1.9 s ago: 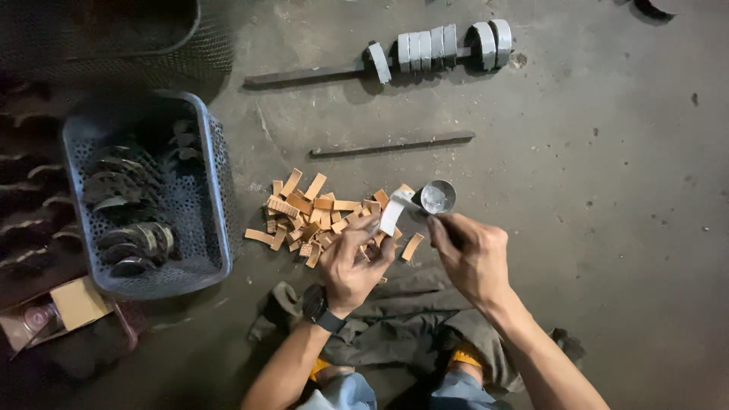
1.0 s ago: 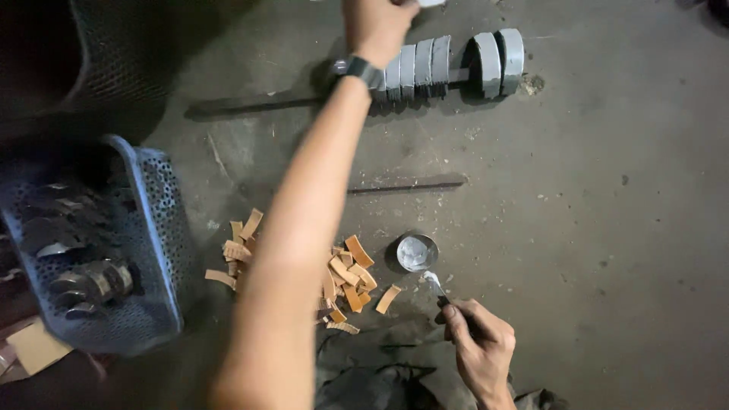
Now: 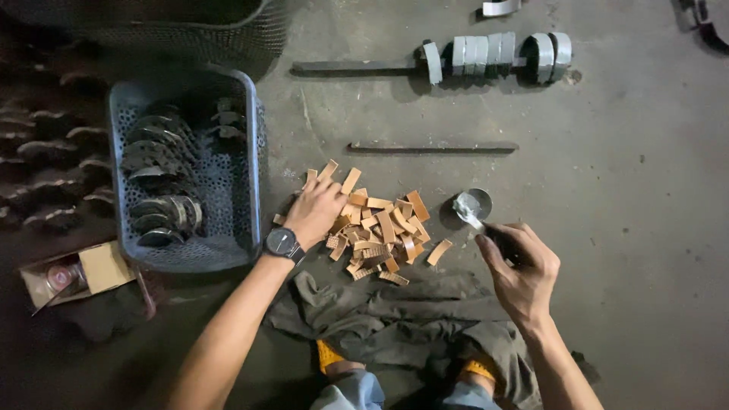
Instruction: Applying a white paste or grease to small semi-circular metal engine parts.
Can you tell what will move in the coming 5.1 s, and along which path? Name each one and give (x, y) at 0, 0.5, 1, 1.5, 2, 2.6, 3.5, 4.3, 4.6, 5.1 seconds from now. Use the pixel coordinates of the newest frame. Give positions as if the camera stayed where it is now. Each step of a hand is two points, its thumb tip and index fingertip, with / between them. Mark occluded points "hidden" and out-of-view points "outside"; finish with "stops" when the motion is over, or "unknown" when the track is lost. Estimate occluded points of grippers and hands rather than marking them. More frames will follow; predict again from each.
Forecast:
metal spatula with dark handle: (484, 230) (478, 232) (445, 232) (462, 243) (509, 207) (476, 196) (443, 238) (443, 223) (441, 226) (469, 215)
small curved lining strip: hidden hidden (414, 216) (430, 219) (436, 232) (451, 235) (429, 217) (420, 265) (418, 263) (425, 221)
left hand: (331, 204)/(342, 196) (325, 205)/(336, 196) (401, 243)/(385, 228) (419, 248)/(402, 235) (426, 254)/(410, 233) (436, 262)/(420, 219) (419, 247)/(401, 235) (412, 244)/(435, 220) (415, 246)/(440, 237) (412, 249)/(401, 232)
right hand: (483, 236)/(490, 225) (477, 240)/(483, 229) (461, 244)/(450, 247) (476, 249)/(470, 245) (513, 228)/(507, 224) (479, 221)/(476, 211) (454, 254)/(453, 248) (456, 247)/(452, 232) (447, 251)/(442, 241) (481, 230)/(471, 226)

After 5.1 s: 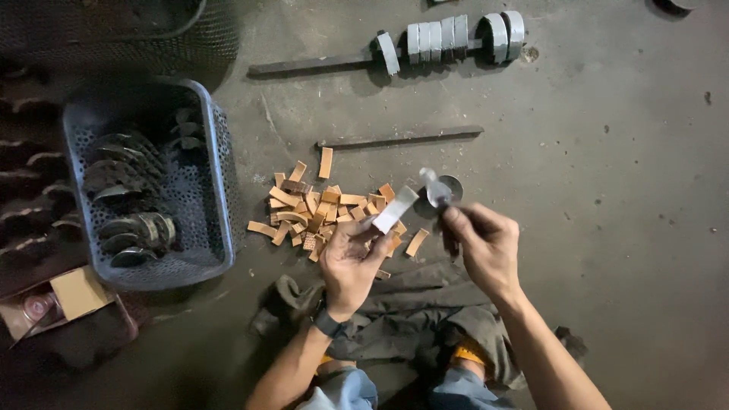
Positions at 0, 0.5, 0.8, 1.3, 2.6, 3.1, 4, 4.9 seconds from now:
metal spatula with dark handle: (440, 198) (424, 220) (419, 216) (466, 209) (453, 223) (455, 231) (450, 217) (405, 230)
small curved lining strip: (395, 208) (387, 205) (395, 212) (375, 196) outside stops
small curved lining strip: (387, 192) (387, 192) (387, 192) (387, 192) (387, 192) (375, 190) (351, 185) (384, 213)
left hand: (387, 238)/(375, 222) (384, 236)/(365, 227) (392, 241)/(375, 233) (358, 219)/(347, 206) (350, 167)/(334, 159) (398, 207)/(396, 204) (351, 210)/(343, 188) (380, 242)/(358, 228)
right hand: (452, 212)/(442, 209) (436, 229)/(432, 224) (429, 229)/(428, 222) (472, 218)/(463, 230) (456, 235)/(456, 228) (458, 244)/(457, 235) (456, 228)/(463, 217) (418, 241)/(418, 237)

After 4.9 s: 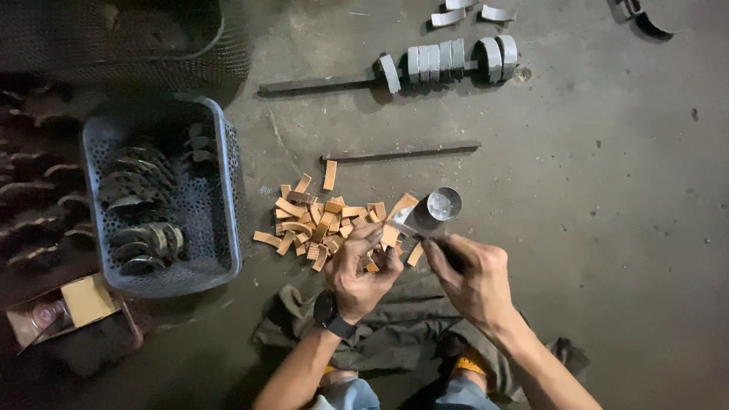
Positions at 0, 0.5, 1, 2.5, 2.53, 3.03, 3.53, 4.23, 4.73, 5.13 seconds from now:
metal spatula with dark handle: (418, 235) (468, 200) (418, 194) (477, 199) (480, 201) (454, 275) (476, 266) (459, 215) (447, 230) (455, 224)
small curved lining strip: (398, 219) (397, 218) (403, 232) (384, 208) (378, 203) outside hidden hidden hidden hidden
left hand: (393, 247)/(373, 233) (385, 240)/(373, 217) (395, 245)/(392, 212) (375, 231)/(364, 216) (370, 222)/(358, 207) outside unknown
right hand: (431, 245)/(431, 242) (475, 212)/(466, 216) (423, 218)/(419, 212) (481, 208)/(471, 217) (483, 212)/(473, 221) (464, 282)/(459, 292) (484, 273)/(480, 274) (471, 222)/(472, 222) (452, 235)/(453, 247) (460, 236)/(464, 233)

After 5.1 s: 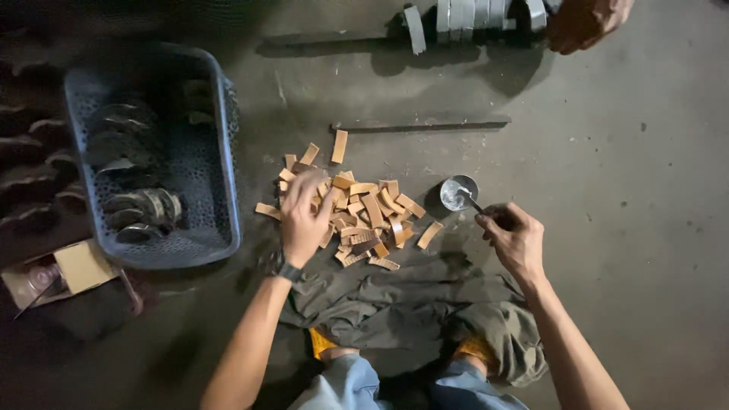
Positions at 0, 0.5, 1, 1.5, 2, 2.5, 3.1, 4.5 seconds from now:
metal spatula with dark handle: (475, 205) (469, 211) (471, 206) (477, 207) (474, 213) (472, 213) (468, 216) (469, 222)
gray coated semicircular metal shoe: (415, 30) (415, 30) (415, 30) (415, 30) (415, 30) (415, 30) (415, 30) (506, 9)
left hand: (337, 194)/(327, 176) (365, 235)/(366, 222) (340, 230)/(330, 217) (339, 221)/(331, 202) (357, 219)/(356, 210) (347, 188)/(348, 175) (379, 170)/(373, 164) (500, 35)/(482, 41)
right hand: (480, 219)/(484, 215) (474, 223)/(481, 215) (475, 221)/(481, 214) (479, 221)/(486, 211) (480, 223)/(487, 215) (477, 225)/(483, 218) (471, 227)/(478, 217) (472, 235)/(481, 223)

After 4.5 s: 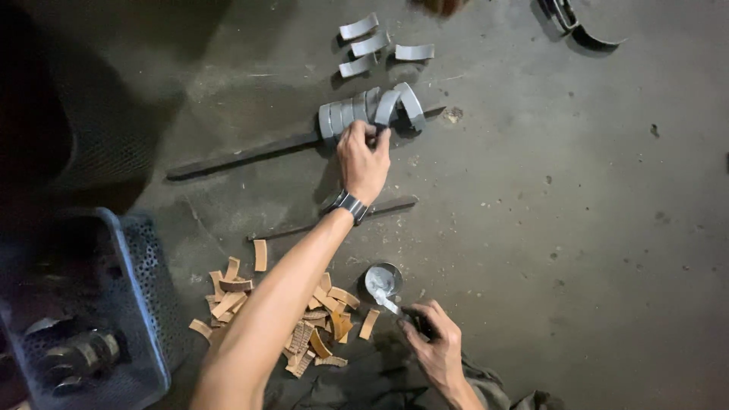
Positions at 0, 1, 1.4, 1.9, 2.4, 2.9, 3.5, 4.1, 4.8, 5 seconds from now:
metal spatula with dark handle: (399, 311) (403, 304) (401, 301) (409, 301) (405, 302) (400, 302) (400, 303) (394, 308) (319, 363) (328, 352)
gray coated semicircular metal shoe: (386, 109) (376, 123) stops
left hand: (387, 131)/(372, 139) (272, 207)/(262, 208) (234, 307)/(231, 299) (252, 340)/(245, 328) (252, 293)/(250, 276) (235, 301)/(228, 289) (274, 273)/(281, 260) (267, 284)/(263, 269) (292, 386)/(263, 378) (290, 387)/(256, 386)
right hand: (404, 324)/(410, 310) (409, 318)/(415, 305) (409, 313)/(415, 303) (412, 315)/(420, 306) (408, 316)/(416, 306) (405, 316)/(413, 308) (404, 314)/(411, 306) (400, 321)/(407, 311) (333, 377)/(330, 381) (340, 370)/(340, 359)

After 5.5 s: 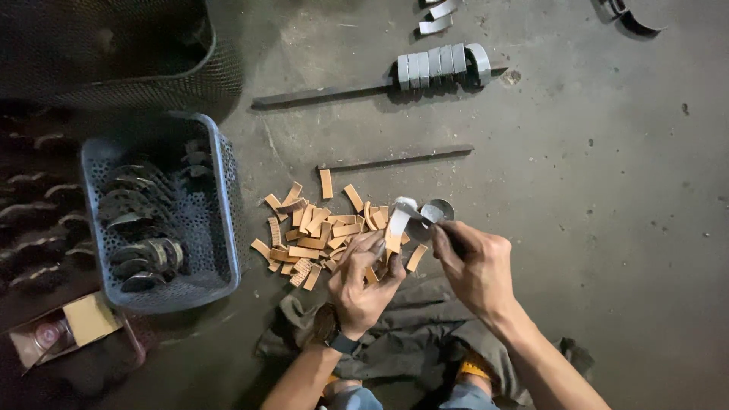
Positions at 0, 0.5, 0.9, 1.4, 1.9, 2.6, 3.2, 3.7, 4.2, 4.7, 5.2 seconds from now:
metal spatula with dark handle: (425, 221) (449, 209) (422, 197) (402, 239) (410, 233) (450, 229) (446, 259) (448, 235) (448, 248) (416, 242) (418, 229)
small curved lining strip: (398, 224) (395, 249) (406, 236) (392, 220) (390, 225) (382, 127) (458, 21) (473, 17) stops
textured curved lining strip: hidden hidden hidden hidden hidden hidden hidden hidden (297, 269) (334, 242) (378, 226)
left hand: (399, 252)/(378, 251) (376, 242)/(381, 221) (402, 261)/(386, 227) (387, 251)/(369, 240) (390, 252)/(368, 244) (371, 148)/(357, 133) (440, 18)/(437, 10) (339, 175)/(327, 178) (296, 280)/(284, 271) (333, 273)/(318, 256) (377, 255)/(359, 245)
right hand: (436, 231)/(435, 225) (454, 226)/(449, 219) (430, 221)/(426, 211) (417, 247)/(409, 252) (423, 245)/(423, 237) (458, 239)/(462, 232) (453, 267)/(458, 260) (453, 246)/(460, 240) (453, 257)/(460, 250) (432, 253)/(425, 262) (433, 244)/(428, 244)

